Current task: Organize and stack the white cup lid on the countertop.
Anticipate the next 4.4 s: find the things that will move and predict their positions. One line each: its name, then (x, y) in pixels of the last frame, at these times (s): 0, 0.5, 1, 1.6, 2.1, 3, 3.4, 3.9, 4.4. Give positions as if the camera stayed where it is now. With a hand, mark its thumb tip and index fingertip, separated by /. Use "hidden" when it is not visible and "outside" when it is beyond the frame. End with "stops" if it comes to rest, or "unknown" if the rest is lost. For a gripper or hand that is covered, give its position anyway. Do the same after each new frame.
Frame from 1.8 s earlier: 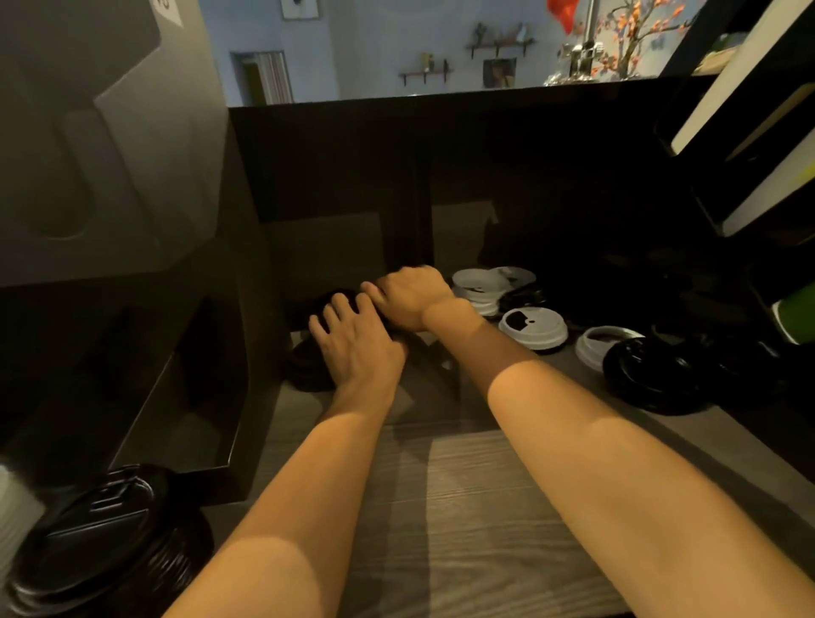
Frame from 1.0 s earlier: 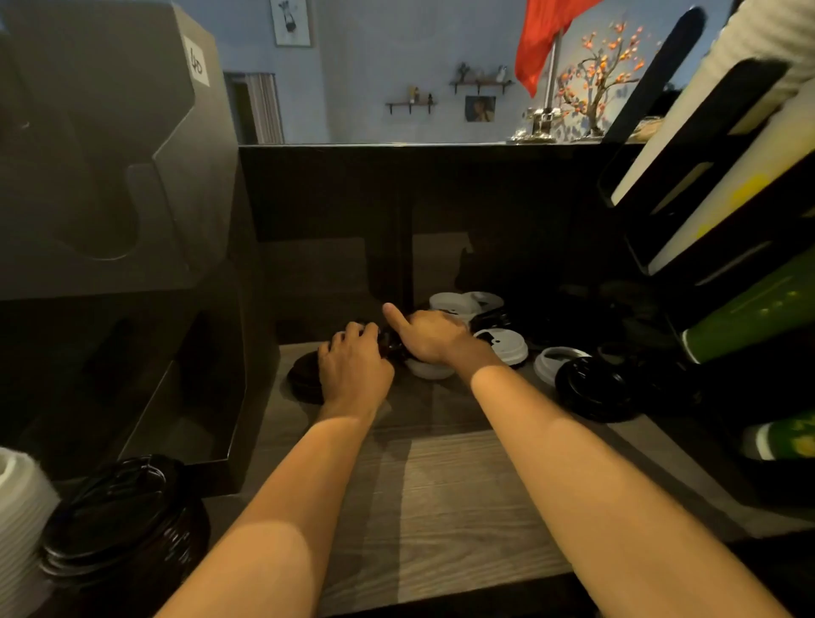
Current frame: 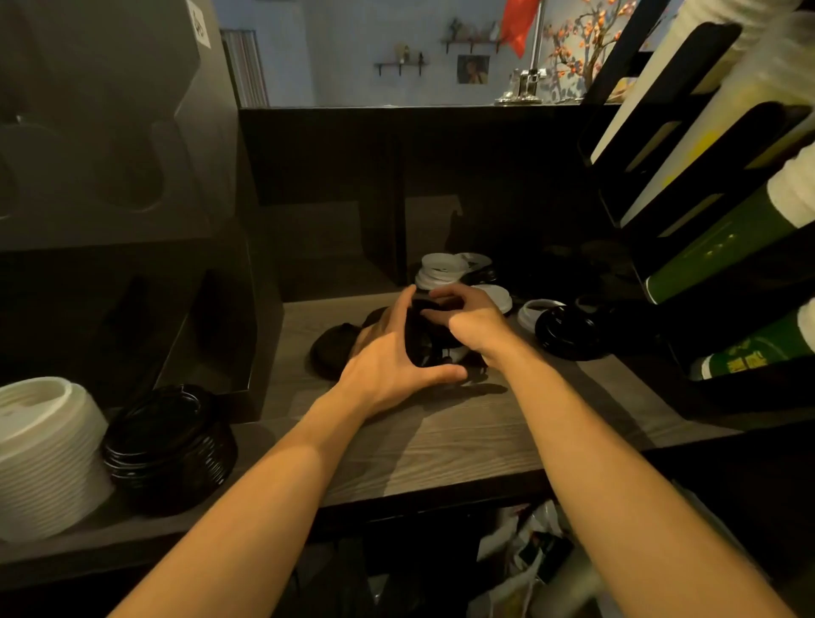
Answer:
small stack of white cup lids: (461, 362) (432, 344) (415, 300) (413, 287) (417, 297) (413, 287) (402, 290) (380, 293) (381, 285)
small stack of black cup lids: (427, 334) (416, 318) (380, 294) (365, 287) (403, 351) stops
left hand: (463, 370)/(413, 284) (437, 330)/(401, 291) (404, 293)/(360, 275) (382, 278)/(344, 267) (383, 292)/(381, 290) (364, 284)/(371, 293) (374, 276)/(368, 255) (349, 262)/(385, 268) (356, 263)/(385, 267)
right hand: (424, 312)/(428, 292) (433, 283)/(416, 296) (418, 302)/(421, 269) (395, 314)/(415, 263) (396, 326)/(426, 262) (392, 308)/(425, 258) (379, 318)/(409, 247) (370, 329)/(390, 253) (369, 308)/(392, 262)

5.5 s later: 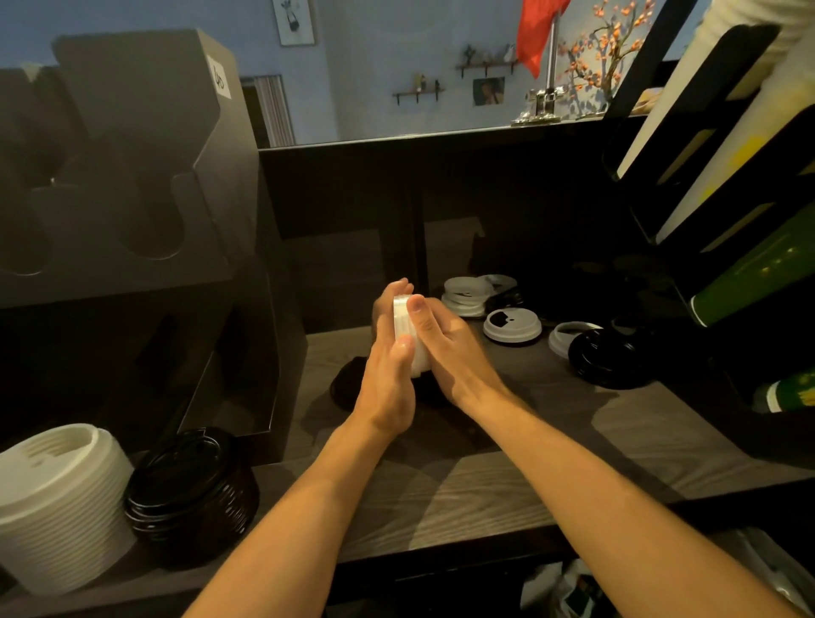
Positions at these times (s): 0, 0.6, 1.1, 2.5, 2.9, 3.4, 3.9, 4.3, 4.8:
small stack of white cup lids: (409, 331) (411, 311) (415, 317) (404, 333) (409, 326) (384, 353) (156, 410) outside outside
left hand: (427, 319)/(404, 280) (379, 286)/(418, 288) (371, 298)/(419, 299) (361, 292)/(426, 306) (382, 284)/(436, 300) (369, 317)/(363, 307) (109, 379)/(129, 369) outside outside
right hand: (410, 299)/(394, 304) (381, 341)/(423, 260) (392, 347)/(421, 264) (388, 360)/(396, 287) (385, 348)/(412, 268) (408, 315)/(399, 297) (199, 355)/(215, 347) (27, 385)/(62, 400) (53, 407)/(85, 453)

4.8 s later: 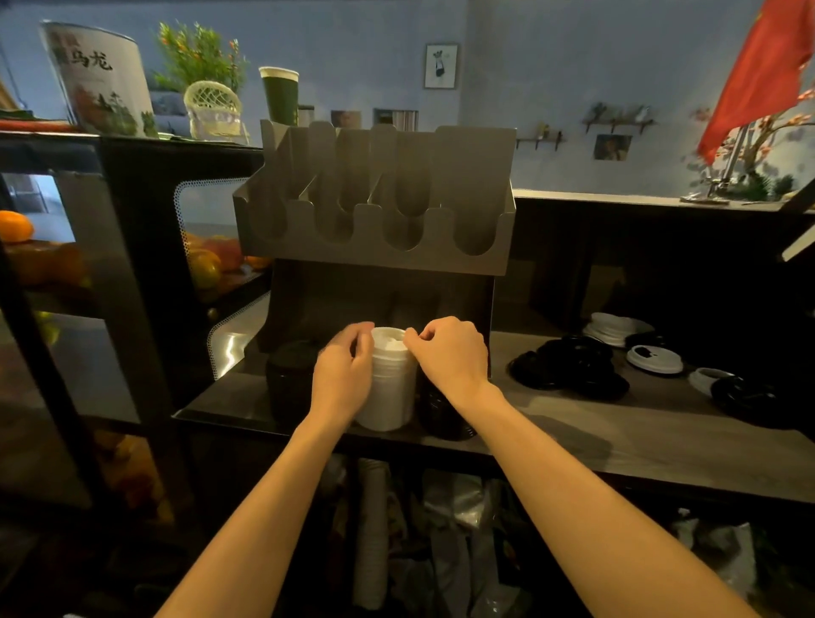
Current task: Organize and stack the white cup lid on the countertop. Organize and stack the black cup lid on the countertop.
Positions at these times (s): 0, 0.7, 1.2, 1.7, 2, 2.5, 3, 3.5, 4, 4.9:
small stack of black cup lids: (577, 364) (577, 364) (577, 364) (593, 372) (585, 378) (594, 383) (600, 381) (574, 366) (572, 352) (596, 342)
black cup lid: (531, 370) (531, 370) (529, 367) (527, 365) (527, 364) (543, 370) (544, 370) (545, 354) (539, 345) (546, 357)
left hand: (363, 328)/(369, 320) (368, 325)/(366, 309) (563, 346)/(567, 327) (576, 367)/(561, 344) (561, 367)/(551, 361) (569, 374)/(530, 346) (561, 368)/(527, 345) (550, 345)/(539, 343) (563, 333)/(538, 337) (545, 345)/(539, 333)
right hand: (410, 324)/(418, 354) (424, 316)/(431, 348) (580, 338)/(586, 325) (586, 393)/(607, 343) (585, 387)/(591, 361) (585, 385)/(594, 360) (579, 396)/(609, 356) (566, 380)/(589, 340) (561, 362)/(596, 318) (588, 353)/(618, 319)

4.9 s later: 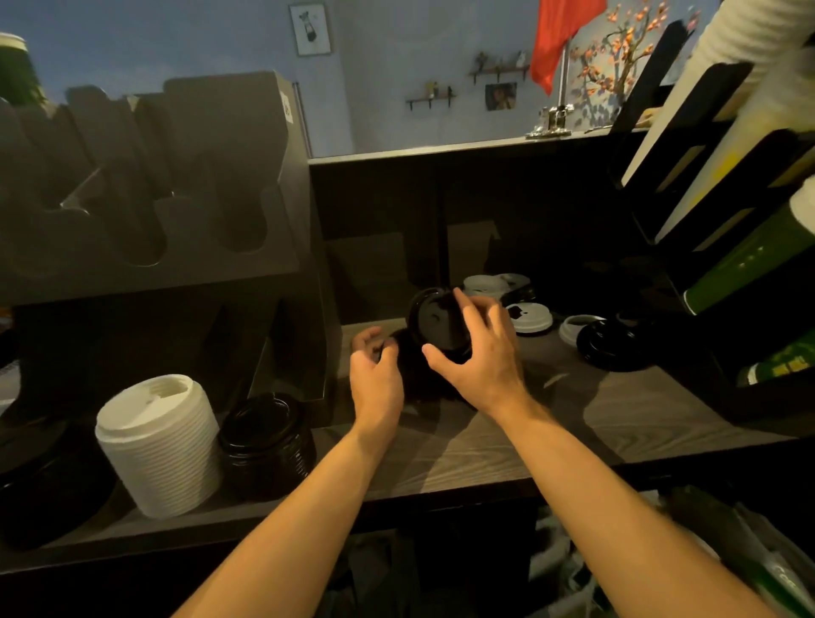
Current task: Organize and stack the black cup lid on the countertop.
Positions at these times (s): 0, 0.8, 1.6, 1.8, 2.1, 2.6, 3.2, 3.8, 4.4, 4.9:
small stack of black cup lids: (439, 324) (372, 339) outside outside outside (8, 451) (5, 450) outside outside (8, 450)
left hand: (389, 339)/(381, 326) (354, 337)/(340, 321) outside outside outside outside outside outside/(0, 438) outside/(1, 452) outside
right hand: (427, 342)/(461, 291) (364, 369)/(403, 301) outside/(31, 337) outside/(6, 366) outside/(11, 406) outside/(41, 419) outside/(36, 425) outside/(25, 452) outside/(16, 420) (1, 478)/outside

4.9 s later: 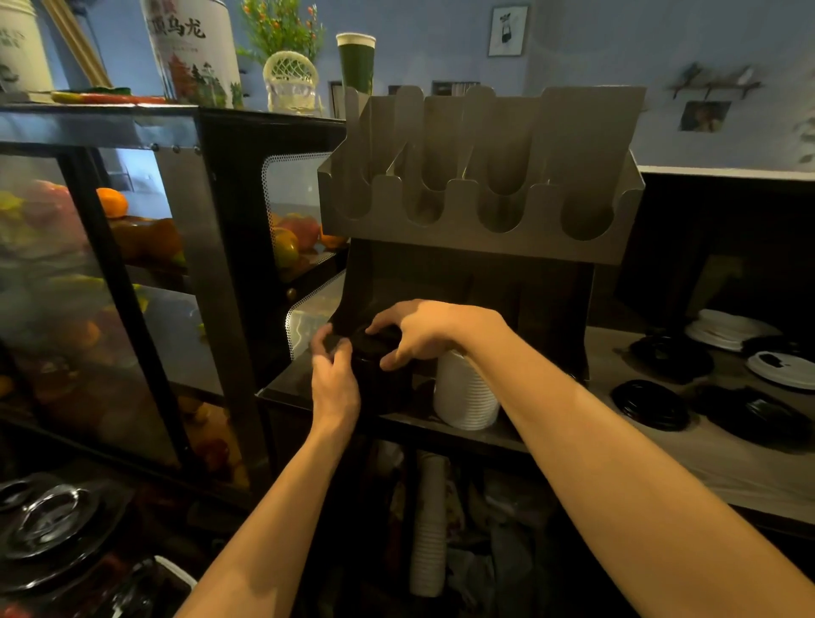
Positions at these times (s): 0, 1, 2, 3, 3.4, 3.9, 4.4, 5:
glossy black cup lids: (760, 417) (760, 417) (760, 417) (760, 417) (760, 417) (745, 407) (750, 381) (683, 380)
black cup lid: (651, 404) (651, 404) (651, 404) (651, 404) (651, 404) (664, 390) (659, 373) hidden
left hand: (341, 336)/(338, 323) (357, 332)/(361, 335) (356, 317)/(353, 336) (648, 319)/(654, 312) (722, 393)/(707, 371) (712, 419)/(655, 366) (717, 387)/(643, 351) (682, 374)/(650, 360)
right hand: (383, 359)/(366, 326) (390, 353)/(382, 328) (376, 342)/(391, 325) (662, 337)/(649, 335) (773, 396)/(784, 369) (729, 410)/(747, 390) (720, 399)/(780, 359) (658, 398)/(711, 358)

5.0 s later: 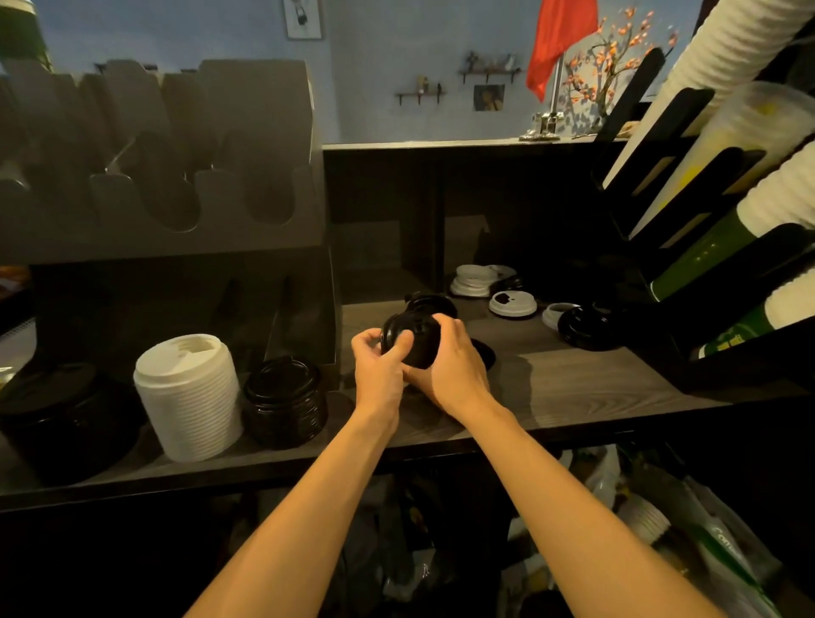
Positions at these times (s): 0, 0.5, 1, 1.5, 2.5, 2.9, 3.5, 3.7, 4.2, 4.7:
glossy black cup lids: (411, 339) (399, 345) (412, 340) (363, 331) (293, 383) (299, 382) (279, 372) stops
black cup lid: (481, 354) (481, 354) (481, 354) (481, 354) (481, 354) (481, 354) (446, 352) (447, 358) (437, 337) (391, 341)
left hand: (406, 334)/(384, 328) (395, 339)/(380, 326) (398, 332)/(394, 315) (357, 335)/(339, 306) (274, 373)/(278, 369) (281, 367)/(276, 377) (405, 351)/(407, 332) (430, 364)/(418, 336) (419, 316)/(412, 318) (380, 327)/(364, 319)
right hand: (395, 361)/(435, 312) (463, 326)/(466, 310) (431, 332)/(436, 309) (379, 334)/(383, 303) (294, 345)/(305, 360) (294, 341)/(299, 358) (432, 350)/(438, 327) (442, 367)/(454, 337) (462, 308)/(455, 318) (429, 326)/(430, 308)

